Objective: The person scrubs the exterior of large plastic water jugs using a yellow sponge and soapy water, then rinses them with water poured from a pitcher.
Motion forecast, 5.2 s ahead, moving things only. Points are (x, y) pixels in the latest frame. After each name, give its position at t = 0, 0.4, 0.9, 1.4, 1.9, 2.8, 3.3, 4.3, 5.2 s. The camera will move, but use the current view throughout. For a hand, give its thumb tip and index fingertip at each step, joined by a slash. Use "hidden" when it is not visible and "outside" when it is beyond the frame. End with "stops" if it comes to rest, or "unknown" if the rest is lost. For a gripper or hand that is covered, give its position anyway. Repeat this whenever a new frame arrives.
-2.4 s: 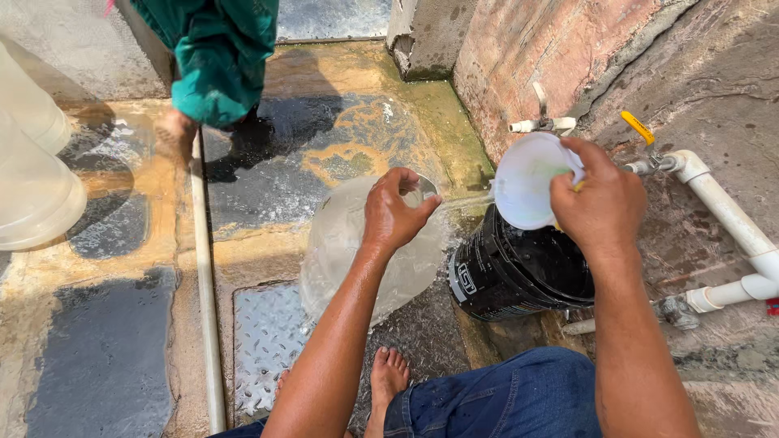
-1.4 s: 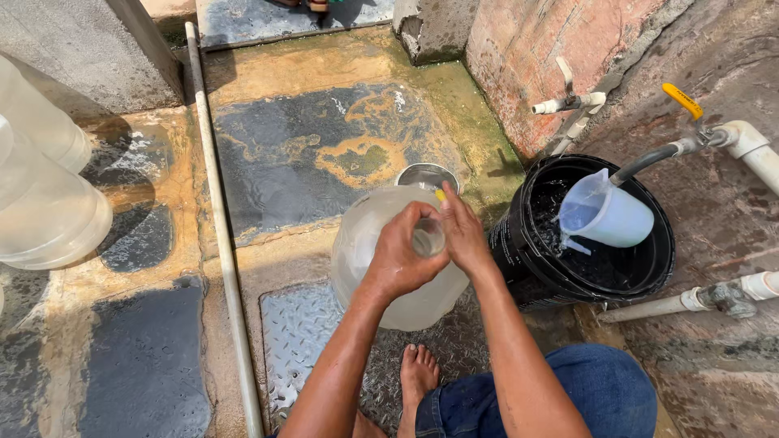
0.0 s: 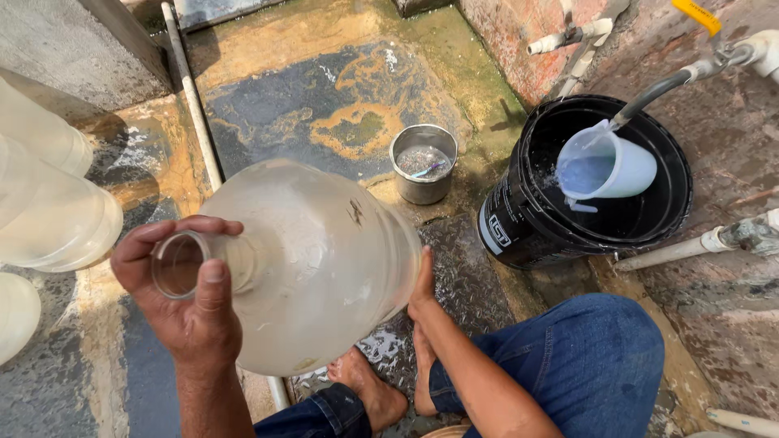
large clear plastic water jug: (310, 268) (339, 206) (301, 94) (247, 121) (272, 129) (378, 254) (380, 260) (376, 258) (383, 258)
yellow sponge: hidden (520, 127) (448, 201) hidden hidden (389, 150) (304, 218) (381, 168) (431, 172)
left hand: (231, 257)/(177, 234) (180, 305)/(174, 288) (378, 256)/(373, 238) (355, 244)/(342, 226) (335, 246)/(334, 231) (340, 270)/(273, 227) (348, 261)/(275, 225) (331, 262)/(279, 226) (331, 245)/(290, 206)
right hand: (427, 248)/(404, 248) (504, 118)/(492, 135) (441, 201)/(439, 195) (357, 234)/(342, 226) (395, 216)/(385, 210) (387, 158)/(385, 143) (317, 263)/(306, 200) (377, 213)/(383, 144) (440, 188)/(429, 160)

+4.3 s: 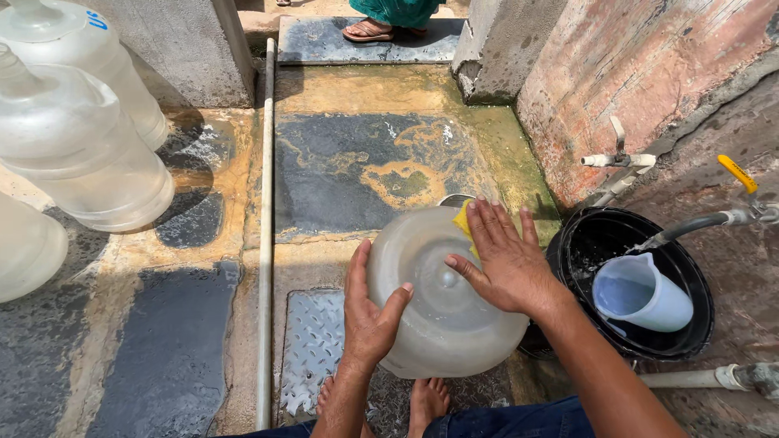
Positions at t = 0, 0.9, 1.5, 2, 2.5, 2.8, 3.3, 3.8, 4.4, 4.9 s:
large clear plastic water jug: (446, 296) (449, 298) (453, 282) (477, 298) (464, 296) (463, 298) (470, 302) (459, 299) (441, 279) (451, 283)
yellow sponge: (466, 220) (510, 236) (537, 252) (431, 219) (471, 272) (474, 274) (478, 299) (392, 227) (477, 306) (475, 300)
left hand: (405, 287)/(367, 243) (407, 272)/(380, 229) (418, 259)/(384, 232) (447, 272)/(419, 221) (434, 281)/(401, 231) (435, 286)/(399, 236) (436, 288)/(402, 239) (426, 288)/(392, 239) (404, 267)/(367, 232) (414, 276)/(376, 239)
right hand: (453, 257)/(472, 201) (516, 251)/(509, 225) (527, 291)/(548, 252) (443, 273)/(434, 235) (483, 292)/(470, 266) (483, 291)/(473, 280) (493, 299)/(481, 291) (397, 267)/(398, 231) (482, 378)/(486, 302) (474, 360)/(484, 286)

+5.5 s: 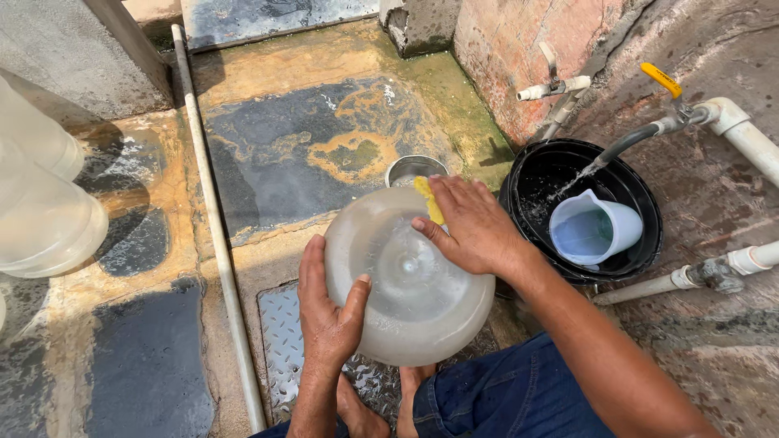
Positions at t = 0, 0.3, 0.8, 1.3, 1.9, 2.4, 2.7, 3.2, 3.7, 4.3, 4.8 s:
large clear plastic water jug: (409, 276) (406, 277) (378, 284) (353, 291) (365, 297) (353, 297) (357, 293) (363, 297) (341, 281) (328, 265) (330, 292)
yellow sponge: (427, 198) (324, 230) (318, 262) (313, 287) (321, 277) (411, 244) (309, 307) (362, 283) (400, 275) (325, 273) (337, 290)
left hand: (364, 281)/(317, 239) (364, 275)/(321, 230) (326, 291)/(299, 242) (254, 292)/(249, 281) (298, 300)/(281, 277) (295, 303)/(270, 291) (289, 318)/(266, 308) (361, 289)/(352, 266) (394, 298)/(394, 266) (324, 285)/(303, 277) (335, 291)/(314, 274)
right hand: (409, 224)/(429, 174) (337, 279)/(332, 220) (460, 220)/(422, 216) (308, 313)/(311, 280) (324, 306)/(329, 271) (409, 251)/(418, 230) (313, 328)/(303, 298) (418, 258)/(443, 243) (432, 286)/(446, 274) (401, 270)/(413, 245) (369, 263)/(376, 253)

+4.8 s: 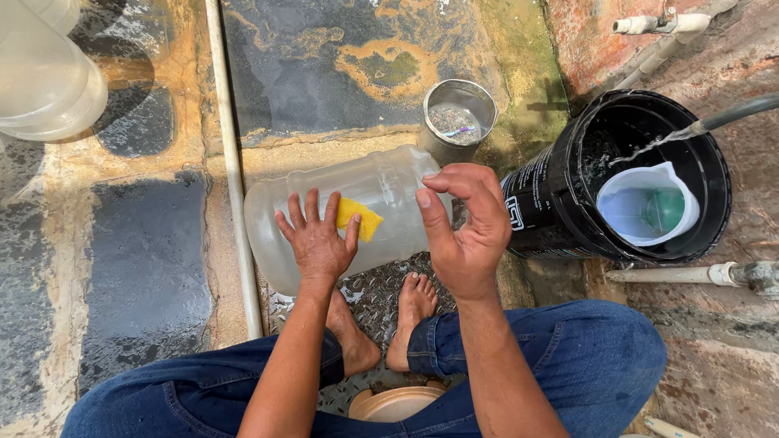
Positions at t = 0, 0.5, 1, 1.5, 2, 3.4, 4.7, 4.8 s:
large clear plastic water jug: (349, 219) (347, 227) (356, 233) (361, 237) (359, 239) (383, 237) (379, 231) (373, 233)
translucent white plastic pitcher: (646, 204) (646, 204) (646, 204) (646, 204) (646, 204) (646, 204) (684, 230) (672, 234)
yellow sponge: (357, 219) (355, 231) (361, 239) (366, 241) (310, 233) (399, 205) (410, 207) (415, 207)
left hand: (355, 220)/(335, 197) (354, 230)/(333, 208) (359, 237)/(339, 214) (362, 245)/(344, 219) (309, 239)/(295, 213) (404, 208)/(382, 181) (420, 222)/(406, 195) (426, 222)/(410, 194)
right hand: (422, 199)/(434, 190) (491, 279)/(496, 252) (401, 249)/(403, 236) (421, 233)/(406, 202) (389, 232)/(394, 203) (455, 239)/(483, 216) (725, 229)/(740, 196) (709, 224)/(728, 180)

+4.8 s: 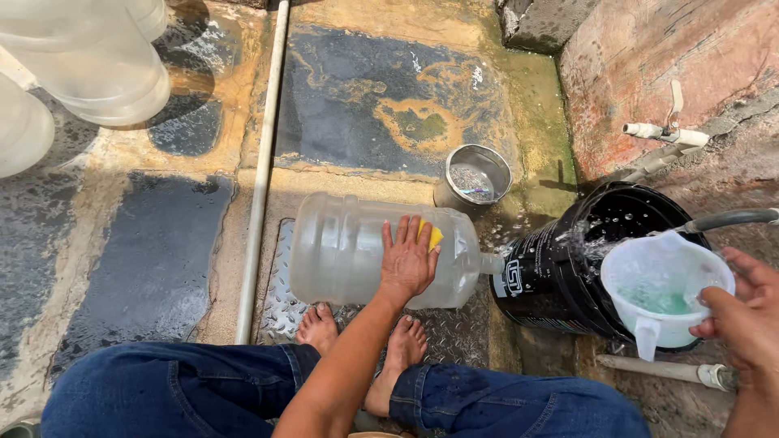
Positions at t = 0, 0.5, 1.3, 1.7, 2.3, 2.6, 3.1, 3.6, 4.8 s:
large clear plastic water jug: (387, 253) (376, 252) (384, 245) (386, 250) (412, 260) (409, 264) (397, 239) (382, 237) (398, 247)
translucent white plastic pitcher: (665, 290) (600, 255) (650, 213) stops
yellow sponge: (430, 235) (423, 223) (439, 220) (445, 219) (443, 230) (439, 232) (479, 230) (392, 219) (397, 244)
left hand: (438, 249)/(426, 223) (415, 235)/(416, 214) (391, 245)/(391, 218) (378, 241)/(362, 201) (408, 288)/(382, 246) (382, 267)/(357, 228) (356, 245)/(319, 219) (321, 234)/(280, 220) (402, 255)/(393, 227)
right hand: (700, 286)/(718, 248) (635, 242)/(624, 207) (387, 227)/(391, 203) (445, 216)/(452, 204) (439, 230)/(458, 212) (441, 238)/(446, 220) (483, 227)/(493, 219) (398, 218)/(401, 200) (443, 237)/(460, 219)

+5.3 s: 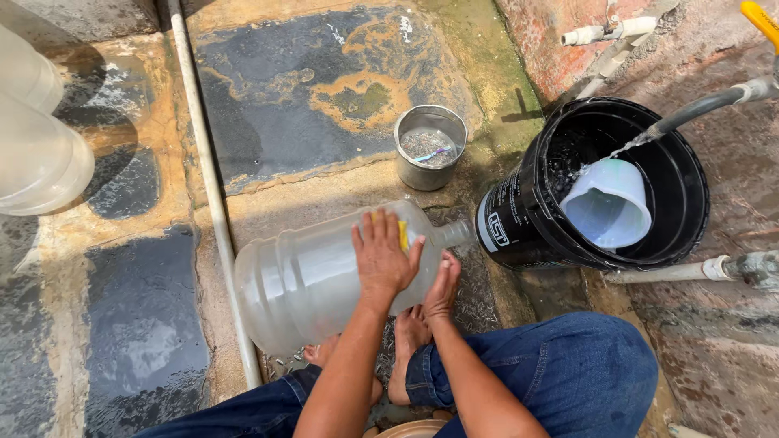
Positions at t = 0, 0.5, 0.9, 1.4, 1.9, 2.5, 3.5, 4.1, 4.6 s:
large clear plastic water jug: (341, 275) (342, 264) (335, 270) (335, 270) (337, 276) (350, 259) (353, 254) (347, 266) (333, 272)
yellow sponge: (400, 235) (284, 246) (429, 236) (425, 222) (248, 237) (383, 244) (295, 241) (390, 212) (341, 252)
left hand: (420, 238)/(387, 210) (294, 252)/(274, 230) (440, 245)/(417, 214) (437, 231)/(420, 206) (246, 241)/(237, 233) (390, 257)/(367, 227) (303, 253)/(288, 231) (393, 220)/(380, 199) (351, 270)/(332, 232)
right hand: (448, 259)/(445, 250) (453, 235)/(449, 237) (450, 235)/(447, 236) (458, 247)/(452, 248) (445, 236)/(432, 239) (452, 227)/(439, 229) (451, 216)/(467, 226) (417, 250)/(441, 232) (401, 258)/(419, 239)

